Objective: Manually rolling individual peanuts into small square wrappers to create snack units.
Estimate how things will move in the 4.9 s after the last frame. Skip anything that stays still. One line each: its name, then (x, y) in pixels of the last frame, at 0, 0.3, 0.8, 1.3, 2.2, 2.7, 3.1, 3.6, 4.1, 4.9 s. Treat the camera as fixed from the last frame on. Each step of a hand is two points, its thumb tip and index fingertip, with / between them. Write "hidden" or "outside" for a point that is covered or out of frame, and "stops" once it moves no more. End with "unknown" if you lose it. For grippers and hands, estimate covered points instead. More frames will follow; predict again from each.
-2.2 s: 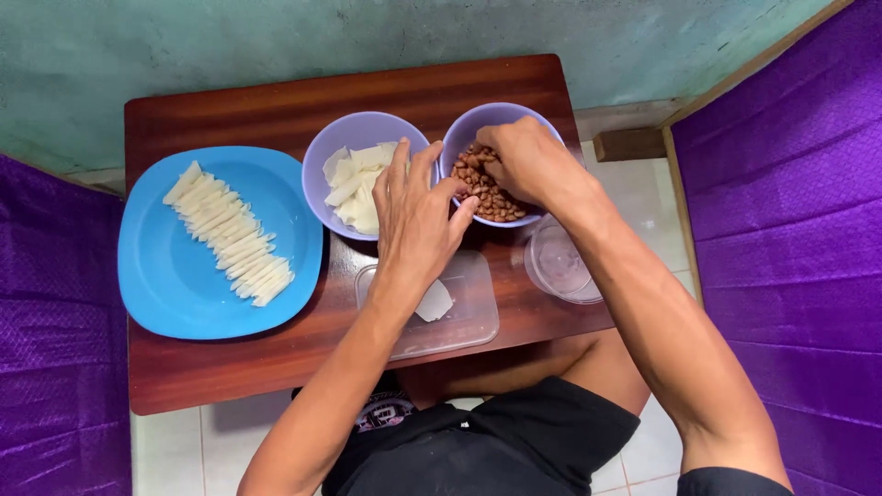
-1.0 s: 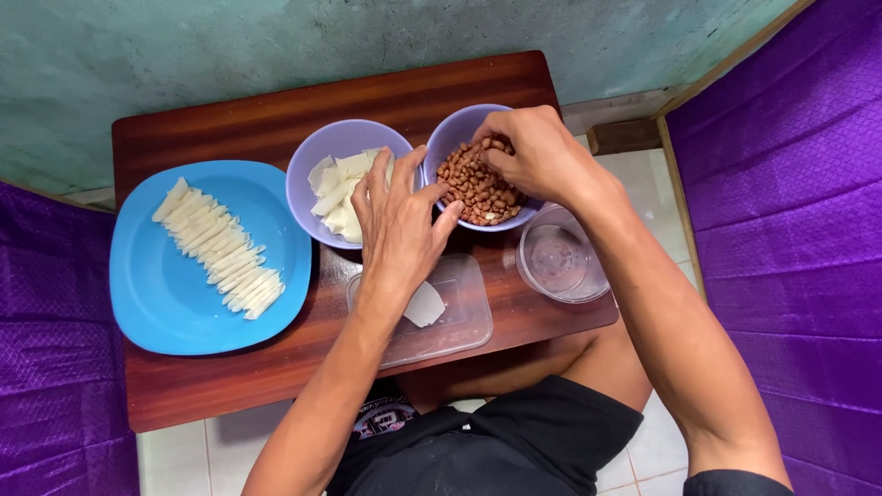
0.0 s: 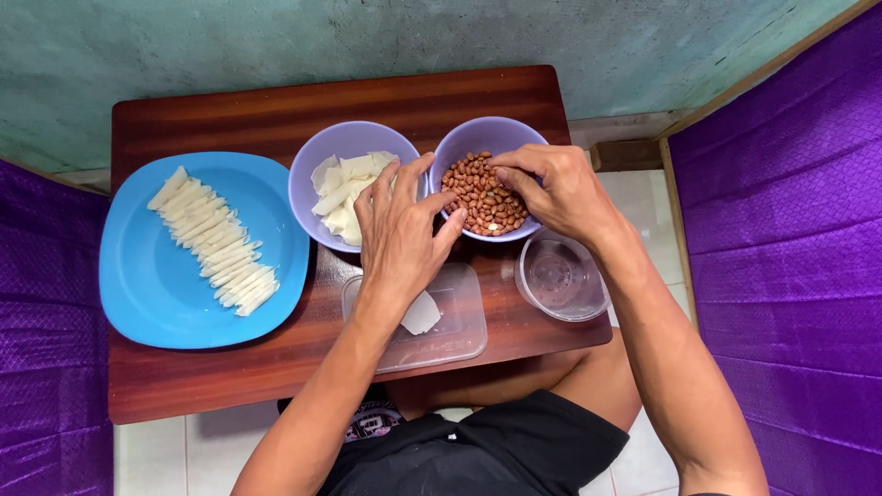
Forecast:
small white square wrapper: (420, 314) (420, 314) (420, 314) (430, 309) (438, 317) (436, 312) (430, 309) stops
reddish-brown peanut: (491, 165) (490, 173) (458, 251) (429, 324) hidden hidden hidden (429, 325) (429, 324) hidden
left hand: (462, 213)/(451, 200) (458, 208)/(450, 199) (429, 289)/(435, 275) (426, 337)/(422, 330) (439, 338)/(433, 334) (436, 338)/(432, 334) (430, 333)/(427, 329) stops
right hand: (504, 169)/(490, 170) (498, 175)/(490, 173) (475, 277)/(466, 275) (438, 328)/(434, 326) (444, 336)/(443, 331) (439, 329)/(443, 325) (439, 329)/(437, 326) (436, 324)/(435, 321) (437, 324)/(433, 319) (438, 330)/(434, 330)

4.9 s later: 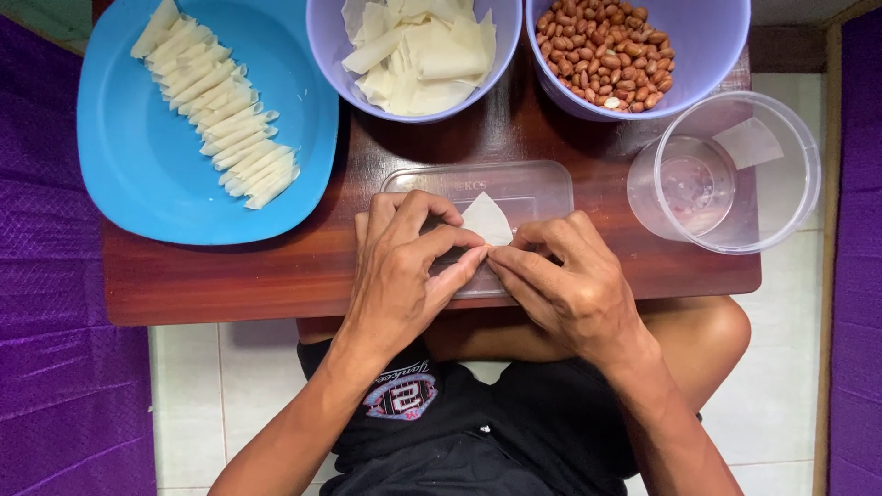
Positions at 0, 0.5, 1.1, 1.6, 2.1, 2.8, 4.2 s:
left hand: (485, 252)/(475, 251) (485, 253)/(478, 252) (485, 256)/(483, 245) (483, 256)/(478, 250) (479, 253)/(476, 248) (479, 251)/(475, 244) (468, 235)/(476, 228)
right hand: (498, 256)/(493, 255) (498, 258)/(491, 250) (501, 251)/(494, 240) (496, 252)/(494, 251) (496, 247)/(492, 244) (495, 242)/(493, 245) (494, 239)/(489, 242)

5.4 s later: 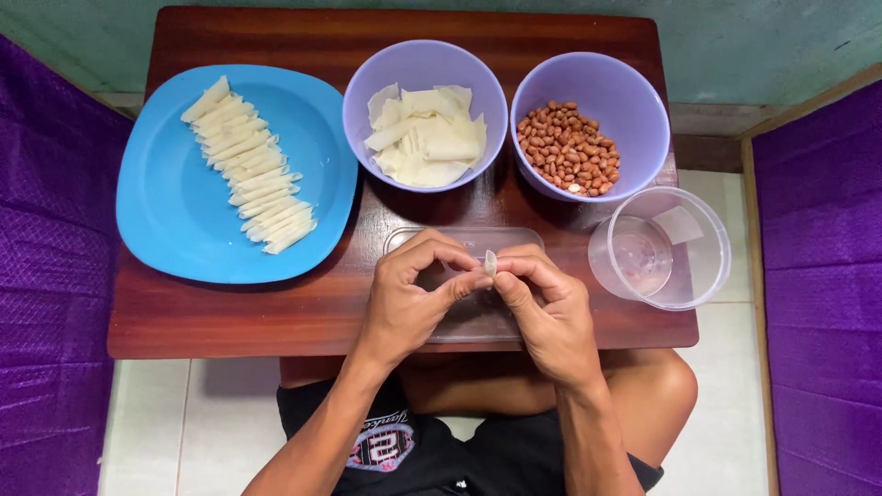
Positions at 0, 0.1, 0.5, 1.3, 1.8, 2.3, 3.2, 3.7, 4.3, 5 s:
small white square wrapper: (489, 265) (489, 266) (482, 281) (485, 288) (480, 270) (471, 270) (463, 277) (360, 288) (179, 167) (183, 150)
left hand: (492, 277)/(479, 269) (493, 278)/(479, 263) (495, 300)/(480, 259) (477, 277)/(481, 274) (491, 290)/(492, 268) (489, 284)/(485, 268) (473, 297)/(471, 278) (305, 301)/(305, 288) (100, 171)/(104, 159) (178, 159)/(178, 156)
right hand: (496, 272)/(482, 276) (496, 276)/(479, 277) (494, 292)/(459, 283) (492, 287)/(478, 319) (495, 279)/(486, 317) (488, 289)/(482, 280) (477, 296)/(473, 286) (381, 300)/(372, 294) (215, 158)/(217, 160) (195, 140)/(208, 145)

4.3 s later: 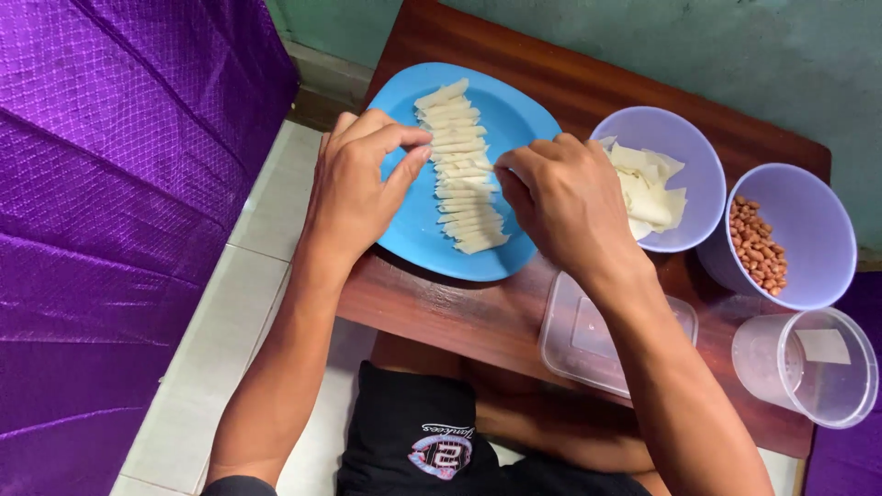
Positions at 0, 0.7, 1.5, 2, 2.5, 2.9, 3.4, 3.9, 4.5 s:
small white square wrapper: (473, 167) (451, 149) (454, 145) (451, 143) (454, 144) (462, 143) hidden hidden hidden
small white square wrapper: hidden hidden hidden hidden hidden hidden hidden (700, 167) (707, 185)
left hand: (428, 150)/(432, 142) (441, 153)/(441, 151) (442, 156)/(440, 147) (442, 148)/(439, 146) (443, 153)/(441, 149) (452, 147)/(449, 141) (640, 134)/(629, 128) (713, 141)/(699, 138) (702, 173)/(683, 179)
right hand: (507, 170)/(508, 172) (468, 145)/(475, 152) (471, 145)/(480, 152) (470, 143)/(476, 151) (476, 144)/(478, 151) (489, 152)/(486, 157) (658, 204)/(655, 185) (704, 192)/(687, 180) (713, 194)/(715, 131)

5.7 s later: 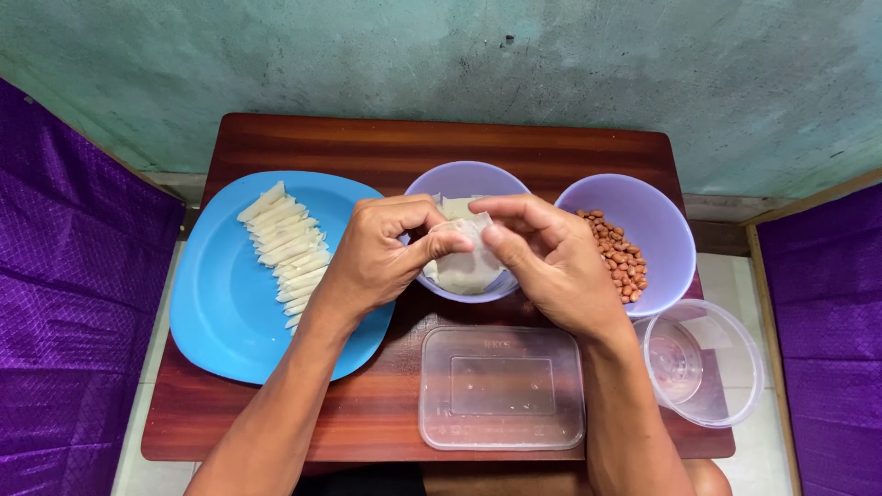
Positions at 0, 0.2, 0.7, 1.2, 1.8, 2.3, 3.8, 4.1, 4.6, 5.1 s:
left hand: (473, 237)/(450, 257) (476, 242)/(459, 245) (458, 206)/(461, 226) (446, 208)/(421, 269) (470, 224)/(441, 271) (475, 233)/(457, 259) (469, 226)/(453, 271) (492, 246)/(465, 266) (479, 230)/(460, 264) (472, 224)/(461, 251)
right hand: (488, 235)/(473, 209) (487, 236)/(474, 230) (478, 244)/(469, 240) (484, 233)/(469, 235) (491, 220)/(469, 229) (497, 211)/(480, 216) (503, 212)/(489, 213) (512, 210)/(494, 212) (507, 214)/(493, 221) (500, 214)/(488, 223)

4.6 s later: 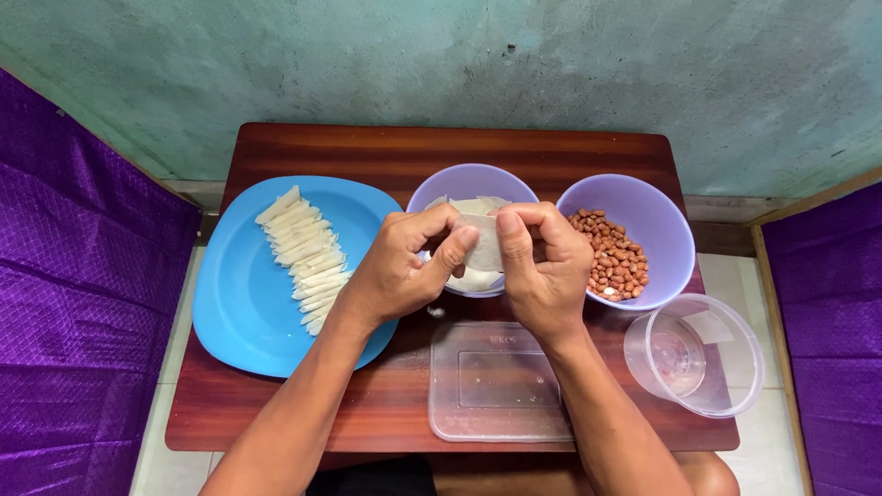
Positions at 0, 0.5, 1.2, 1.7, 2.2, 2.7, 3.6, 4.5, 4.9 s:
small white square wrapper: (481, 242) (479, 243) (522, 297) (550, 410) (525, 378) (529, 370) stops
left hand: (478, 229)/(461, 262) (471, 223)/(462, 250) (441, 216)/(460, 234) (516, 376)/(497, 404) (501, 389)/(500, 381) (508, 379)/(509, 373) (592, 241)/(603, 222) (586, 250)/(596, 234) (584, 252)/(593, 237)
right hand: (505, 214)/(492, 221) (499, 214)/(488, 223) (532, 248)/(523, 242) (585, 394)/(577, 381) (534, 383)/(533, 379) (567, 385)/(560, 376) (646, 234)/(634, 221) (625, 224)/(627, 236) (638, 245)/(631, 244)

